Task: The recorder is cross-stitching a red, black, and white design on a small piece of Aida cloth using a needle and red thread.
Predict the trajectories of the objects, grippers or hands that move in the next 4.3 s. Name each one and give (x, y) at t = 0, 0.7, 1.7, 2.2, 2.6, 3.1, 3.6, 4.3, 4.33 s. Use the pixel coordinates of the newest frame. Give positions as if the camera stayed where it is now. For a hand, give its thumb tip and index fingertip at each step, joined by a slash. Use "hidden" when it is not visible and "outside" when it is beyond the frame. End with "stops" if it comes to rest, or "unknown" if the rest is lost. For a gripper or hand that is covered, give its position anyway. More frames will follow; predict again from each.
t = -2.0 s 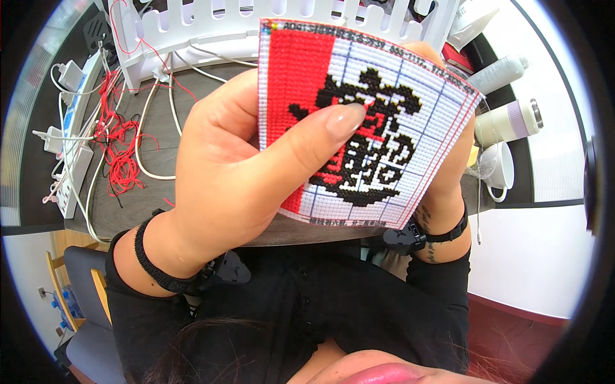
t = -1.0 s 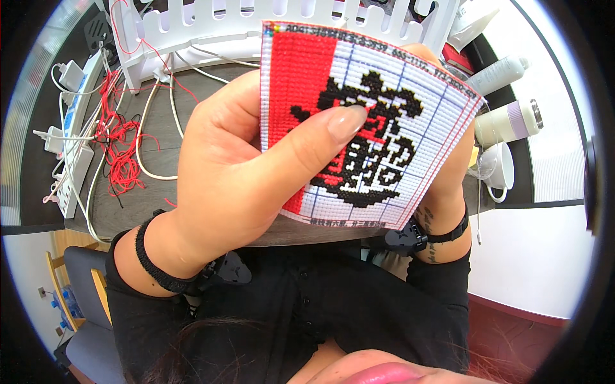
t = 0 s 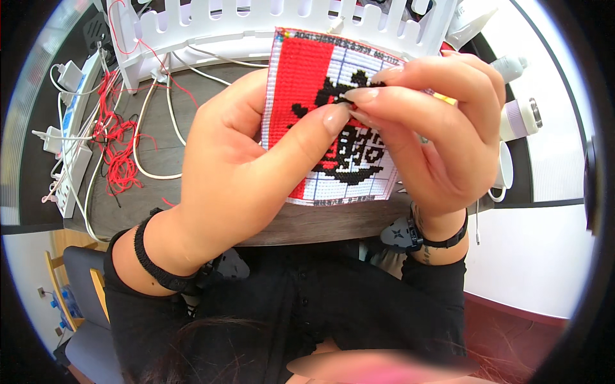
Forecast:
cross-stitch cloth with red and black design: (338, 121) (342, 116) (341, 116) (341, 120) (334, 123) (367, 130) (352, 122) stops
sewing needle with red thread: (350, 104) (454, 126) (384, 104) (358, 99) (352, 106) (370, 107) hidden hidden hidden
left hand: (333, 122)/(338, 91) (329, 116)/(334, 87) (330, 117)/(336, 84) (330, 122)/(332, 93) (325, 126)/(326, 97) (344, 124)/(352, 90) (335, 115)/(344, 85) stops
right hand: (385, 108)/(395, 96) (497, 151)/(491, 131) unknown

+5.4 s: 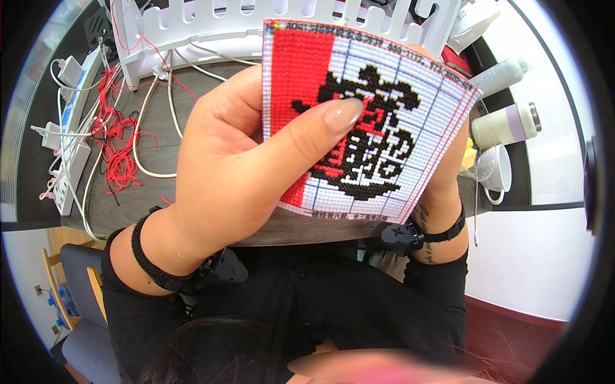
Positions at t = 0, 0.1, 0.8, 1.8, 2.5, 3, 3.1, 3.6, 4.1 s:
sewing needle with red thread: (366, 102) (364, 101) (448, 153) (373, 103) (364, 110) (374, 103) (372, 103) (363, 98) (365, 117)
right hand: (395, 100)/(382, 56) (416, 88)/(382, 52) (497, 158)/(498, 167) (403, 114)/(413, 101) (391, 118)/(395, 106) (418, 81)/(408, 33) (398, 110)/(388, 49) (379, 112)/(380, 53) (435, 57)/(403, 43)

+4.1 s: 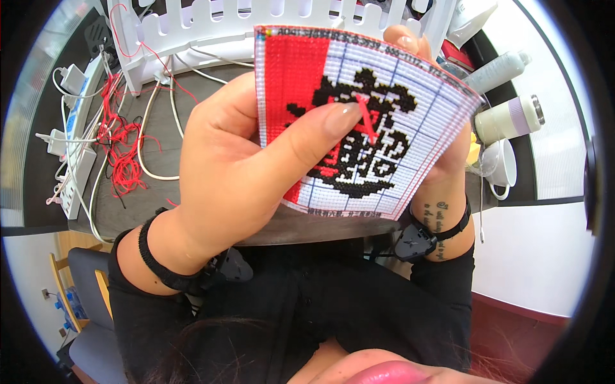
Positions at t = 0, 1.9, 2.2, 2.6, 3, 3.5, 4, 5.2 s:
cross-stitch cloth with red and black design: (356, 124) (345, 116) (348, 113) (351, 113) (334, 113) (341, 117) (343, 118) hidden
sewing needle with red thread: (365, 115) hidden hidden (374, 96) (361, 95) (372, 99) (499, 135) (372, 98)
left hand: (340, 120)/(349, 90) (333, 109)/(341, 80) (334, 105)/(346, 76) (337, 109)/(344, 83) (334, 115)/(338, 91) (337, 116)/(340, 91) (340, 117)/(342, 90) unknown
right hand: (433, 52)/(401, 40) (399, 90)/(386, 49) (397, 92)/(385, 52) (454, 101)/(463, 67) (389, 105)/(403, 95) (393, 107)/(402, 93) (461, 125)/(462, 109) (420, 101)/(424, 94)

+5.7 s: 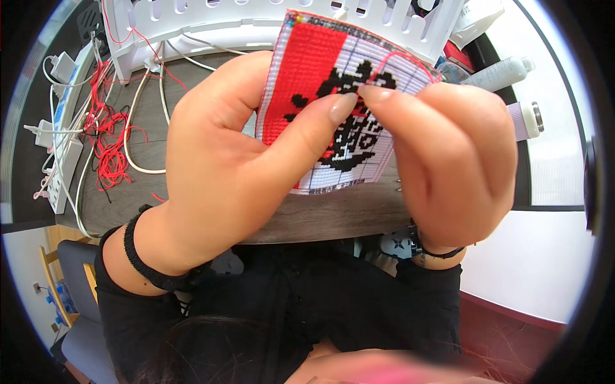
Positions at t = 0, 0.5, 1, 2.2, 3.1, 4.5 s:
cross-stitch cloth with red and black design: (338, 108) (368, 121) (358, 112) (351, 118) (350, 120) (343, 113)
sewing needle with red thread: (360, 88) (384, 113) (365, 93) hidden hidden (562, 167)
left hand: (330, 114)/(329, 83) (346, 116)/(360, 83) (339, 104)/(349, 71) (332, 103)/(350, 69) (333, 101)/(351, 74) (336, 109)/(341, 79)
right hand: (414, 107)/(414, 101) (451, 84)/(448, 36) (418, 70)/(411, 45) (407, 92)/(399, 49) (414, 84)/(391, 43) (570, 182)/(574, 173)

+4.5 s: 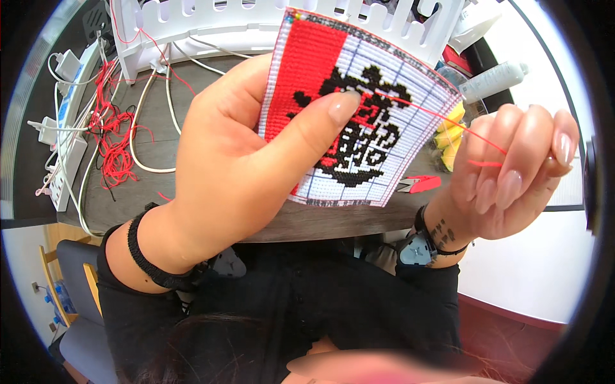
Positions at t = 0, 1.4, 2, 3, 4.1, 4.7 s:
cross-stitch cloth with red and black design: (350, 111) (343, 111) (359, 117) (356, 121) (367, 124) (360, 119)
sewing needle with red thread: (552, 156) (366, 89) (364, 100) (385, 112) (373, 99) hidden
left hand: (344, 107)/(347, 80) (334, 114)/(334, 84) (345, 108)/(353, 78) (359, 108)/(360, 87) (348, 105)/(357, 82) (341, 108)/(353, 81)
right hand: (561, 170)/(563, 160) (401, 111)/(391, 98) (412, 88)/(404, 39) (382, 100)/(392, 64) (440, 54)/(414, 51) (437, 62)/(418, 42)

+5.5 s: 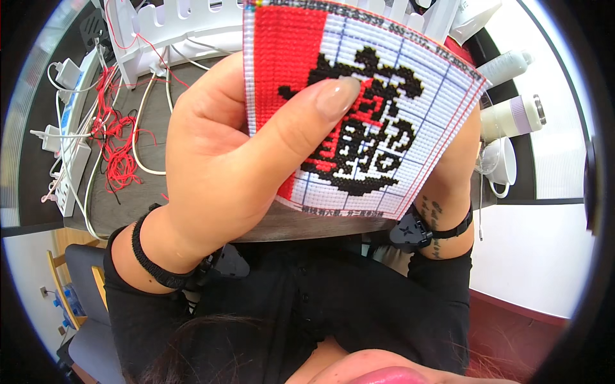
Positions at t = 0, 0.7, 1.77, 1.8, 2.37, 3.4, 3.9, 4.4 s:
cross-stitch cloth with red and black design: (352, 108) (353, 109) (358, 113) (355, 111) (335, 111) (337, 105) (339, 102) (332, 112)
sewing needle with red thread: hidden hidden hidden hidden (360, 88) (375, 88) (367, 82) (367, 84)
left hand: (331, 97)/(346, 67) (331, 99)/(344, 71) (341, 103)/(351, 77) (340, 102)/(350, 76) (337, 105)/(341, 79) unknown
right hand: (403, 91)/(395, 51) (391, 96)/(388, 61) (403, 84)/(389, 35) (396, 85)/(389, 37) (394, 101)/(404, 81) (413, 97)/(427, 84) (405, 95)/(406, 84) (388, 114)/(396, 82)

